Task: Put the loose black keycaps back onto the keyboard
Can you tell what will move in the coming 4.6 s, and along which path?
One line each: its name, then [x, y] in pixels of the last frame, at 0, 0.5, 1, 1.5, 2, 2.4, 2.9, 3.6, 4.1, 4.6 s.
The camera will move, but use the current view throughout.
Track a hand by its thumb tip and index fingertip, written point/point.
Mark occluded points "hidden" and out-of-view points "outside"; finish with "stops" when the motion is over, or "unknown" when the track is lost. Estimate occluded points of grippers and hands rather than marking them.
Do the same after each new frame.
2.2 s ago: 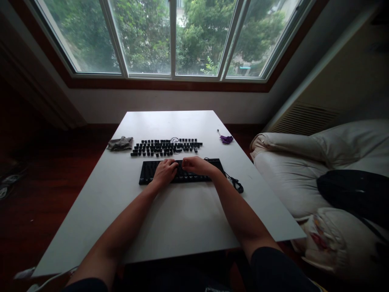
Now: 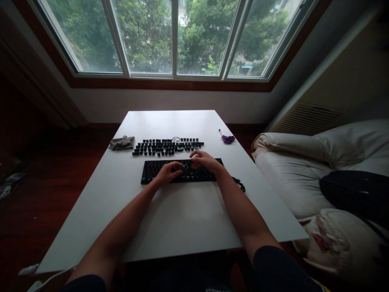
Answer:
small black keycap: [184, 166] [182, 165] hidden hidden hidden [175, 159] [176, 149] stops
left hand: [182, 172]/[184, 168] [181, 170]/[183, 163] [182, 173]/[186, 169] [183, 175]/[187, 172] [184, 174]/[187, 171] [176, 162]/[178, 159] [177, 154]/[178, 152] [174, 150]/[174, 147] [178, 153]/[179, 151] [177, 154]/[177, 151]

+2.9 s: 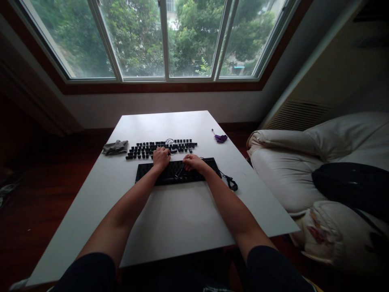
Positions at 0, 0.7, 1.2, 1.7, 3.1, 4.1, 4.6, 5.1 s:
wire keycap puller: [182, 168] [182, 167] [182, 167] [182, 167] [183, 166] [185, 161] [183, 161] [181, 160]
left hand: [170, 155]/[171, 154] [167, 152]/[167, 149] [171, 154]/[172, 153] [170, 156]/[170, 153] [170, 153]/[170, 153] [171, 158]/[172, 158] [180, 183]/[180, 176] [176, 180]/[173, 176]

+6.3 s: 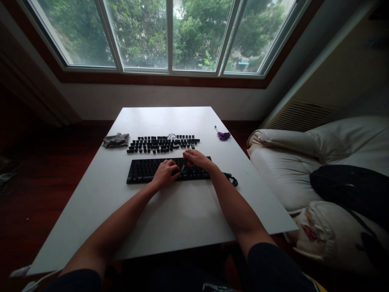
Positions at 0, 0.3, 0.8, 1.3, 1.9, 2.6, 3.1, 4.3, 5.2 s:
right hand: [183, 153]/[185, 159] [181, 155]/[184, 161] [181, 153]/[183, 161] [179, 160]/[182, 165] [182, 173]/[184, 176] [185, 169]/[183, 171] [188, 162]/[186, 165] [184, 160]/[184, 164] [186, 168]/[185, 167]

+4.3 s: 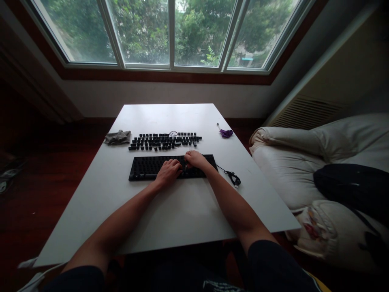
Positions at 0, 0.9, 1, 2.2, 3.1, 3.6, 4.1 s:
long black keycap: hidden hidden hidden hidden hidden [182, 166] [181, 151]
right hand: [186, 158]/[185, 161] [188, 165]/[187, 165] [189, 164]/[188, 163] [186, 163]/[186, 165] [196, 157]/[194, 161] [184, 168]/[183, 164] [186, 153]/[185, 150]

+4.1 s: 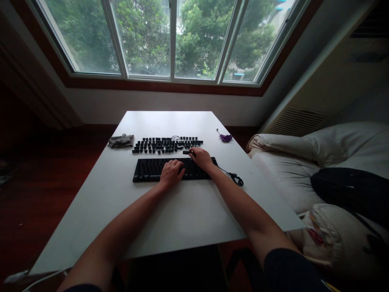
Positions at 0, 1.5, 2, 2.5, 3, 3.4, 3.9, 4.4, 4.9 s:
small black keycap: hidden hidden hidden hidden hidden hidden [183, 161] [177, 146] [178, 145]
left hand: [184, 169]/[183, 166] [188, 176]/[186, 169] [187, 175]/[185, 168] [187, 175]/[185, 168] [189, 175]/[191, 169] [188, 175]/[190, 171] [183, 161]/[184, 161] [178, 151]/[178, 149] [178, 151]/[178, 149]
right hand: [190, 154]/[189, 152] [202, 151]/[199, 159] [201, 155]/[200, 155] [202, 156]/[200, 153] [200, 156]/[198, 153] stops

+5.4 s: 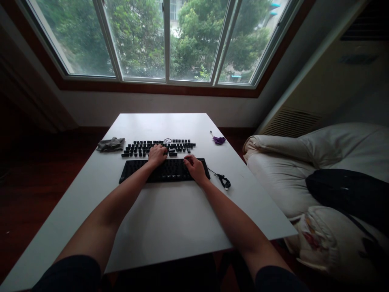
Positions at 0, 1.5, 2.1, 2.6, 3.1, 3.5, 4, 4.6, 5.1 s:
left hand: [166, 155]/[166, 154] [163, 153]/[163, 152] [160, 154]/[161, 153] [160, 154]/[161, 153] [162, 155]/[162, 154] [162, 155]/[162, 153] [153, 151]/[156, 150] [154, 154]/[155, 153] [147, 150]/[150, 150]

